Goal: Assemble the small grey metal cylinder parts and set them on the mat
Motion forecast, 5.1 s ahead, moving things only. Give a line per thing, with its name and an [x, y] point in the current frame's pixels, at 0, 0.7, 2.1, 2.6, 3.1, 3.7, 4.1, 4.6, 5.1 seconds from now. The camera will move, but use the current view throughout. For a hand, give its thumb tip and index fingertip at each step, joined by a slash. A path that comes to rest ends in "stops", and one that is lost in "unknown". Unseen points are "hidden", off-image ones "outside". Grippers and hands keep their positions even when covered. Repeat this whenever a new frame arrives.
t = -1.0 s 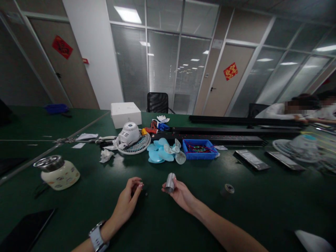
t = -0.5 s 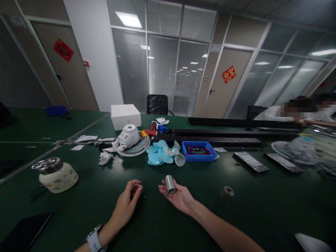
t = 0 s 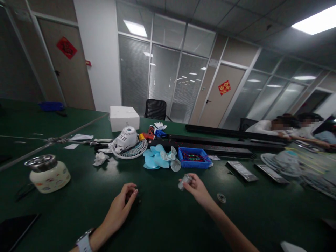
grey metal cylinder: [184, 182] [213, 185] stops
grey metal cylinder: [220, 200] [220, 200] [220, 200] [220, 200] [220, 200] [175, 209] [154, 214] [153, 213] [163, 201]
left hand: [136, 192]/[136, 187] [138, 192]/[137, 188] [135, 189]/[132, 184] [135, 189]/[133, 185] [135, 190]/[133, 185] [148, 212]/[152, 196] [149, 214]/[158, 209] [142, 202]/[140, 209] [138, 205]/[138, 203]
right hand: [183, 183]/[185, 178] [213, 189]/[213, 183] [218, 181]/[213, 177] [218, 183]/[212, 181] [222, 207]/[222, 194] [171, 217]/[172, 204] [148, 224]/[151, 210] [148, 227]/[151, 210] [163, 203]/[159, 196]

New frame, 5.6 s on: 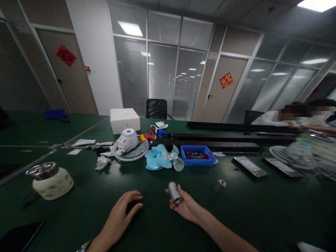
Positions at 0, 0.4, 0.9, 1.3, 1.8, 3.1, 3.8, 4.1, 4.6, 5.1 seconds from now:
grey metal cylinder: [220, 185] [220, 185] [220, 185] [220, 185] [220, 185] [220, 185] [220, 185] [220, 185] [190, 194] [154, 216]
grey metal cylinder: [175, 193] [176, 200] [239, 208] [242, 217] stops
tiny metal insert: hidden [141, 208] [141, 208] [141, 208] [138, 211] [234, 198] [235, 198] hidden hidden hidden
left hand: [140, 204]/[141, 194] [137, 198]/[140, 191] [135, 196]/[137, 189] [130, 197]/[132, 191] [129, 197]/[131, 192] [131, 198]/[132, 192] [131, 198]/[133, 193] [131, 198]/[133, 193] [134, 202]/[135, 194] [152, 214]/[155, 202]
right hand: [177, 185]/[170, 187] [175, 197]/[176, 191] [232, 207]/[233, 199] [222, 215]/[225, 199] [137, 214]/[140, 205] [240, 203]/[235, 198] [241, 203]/[236, 197] [219, 187]/[222, 174] [185, 199]/[185, 186] [150, 222]/[154, 206]

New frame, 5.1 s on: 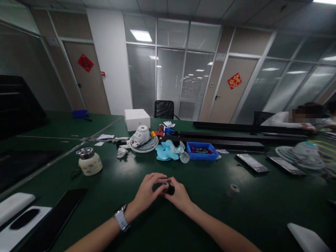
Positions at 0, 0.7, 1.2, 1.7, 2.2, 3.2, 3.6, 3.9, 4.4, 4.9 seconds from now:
grey metal cylinder: [165, 187] [166, 187] [178, 183] [183, 184] [222, 174] [223, 178] stops
tiny metal insert: hidden hidden [150, 186] [150, 186] [150, 186] [154, 185] [155, 184] [218, 167] [223, 172] hidden
left hand: [164, 186]/[166, 179] [151, 185]/[151, 178] [147, 179]/[147, 175] stops
right hand: [162, 194]/[164, 183] [161, 195]/[165, 185] [178, 180]/[173, 178] [180, 180]/[179, 181] [218, 177]/[219, 172] [152, 190]/[146, 188] [160, 185]/[158, 182] [219, 169]/[216, 167] [226, 173]/[222, 171] [233, 193]/[233, 185]

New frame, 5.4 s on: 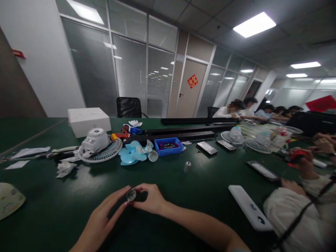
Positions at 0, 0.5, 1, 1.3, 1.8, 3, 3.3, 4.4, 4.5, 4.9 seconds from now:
grey metal cylinder: [187, 167] [187, 167] [187, 167] [187, 167] [187, 167] [187, 167] [187, 167] [188, 165] [188, 166] [142, 188]
grey metal cylinder: [132, 196] [132, 199] [133, 201] [132, 201] [145, 193] [197, 177] stops
tiny metal insert: hidden hidden hidden hidden [110, 206] [106, 208] [152, 187] hidden hidden hidden
right hand: [130, 205]/[129, 190] [126, 214]/[129, 195] [127, 212]/[135, 196] [126, 213]/[134, 196] [146, 189]/[145, 188] [105, 211]/[108, 202] [156, 188]/[153, 185] [186, 168]/[186, 161] [186, 168]/[185, 164] [140, 197]/[138, 180]

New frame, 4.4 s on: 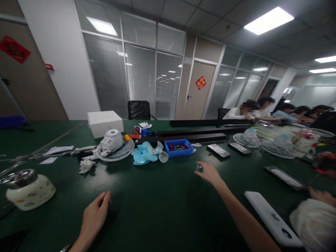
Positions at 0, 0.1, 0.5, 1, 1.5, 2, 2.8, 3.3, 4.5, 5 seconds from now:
grey metal cylinder: [200, 168] [199, 168] [155, 188] [146, 191] [149, 190] [148, 191] [176, 173] [203, 166] stops
tiny metal insert: hidden hidden hidden hidden hidden hidden [129, 199] [129, 199] [198, 159] [203, 163]
left hand: [111, 193]/[109, 205] [112, 193]/[109, 204] [122, 195]/[124, 193] [145, 191]/[148, 186] [129, 198]/[127, 189] [126, 195]/[123, 186] [119, 191]/[117, 191] [119, 191]/[118, 190] stops
right hand: [197, 171]/[197, 164] [197, 171]/[197, 166] [153, 197]/[152, 180] [145, 199]/[145, 190] [146, 199]/[149, 188] [144, 199]/[148, 190] [175, 175]/[176, 171] [202, 169]/[203, 165] [198, 160]/[195, 159] [206, 163]/[203, 162]

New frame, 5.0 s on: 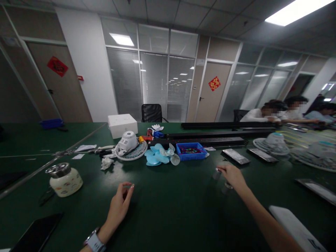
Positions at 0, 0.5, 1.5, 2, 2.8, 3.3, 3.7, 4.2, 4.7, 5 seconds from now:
grey metal cylinder: [227, 188] [227, 188] [174, 193] [155, 199] [162, 194] [195, 189] [217, 185] [228, 186] [228, 186] hidden
tiny metal insert: hidden hidden hidden hidden hidden [139, 199] [139, 199] [139, 199] [136, 199] [207, 178]
left hand: [133, 187]/[131, 186] [134, 188]/[132, 186] [143, 195]/[144, 185] [153, 199]/[158, 195] [138, 197]/[137, 185] [134, 191]/[133, 192] [132, 190]/[132, 192] [127, 187]/[126, 194] stops
right hand: [220, 168]/[217, 167] [219, 169]/[216, 168] [173, 198]/[173, 189] [152, 206]/[153, 198] [160, 198]/[160, 191] unknown

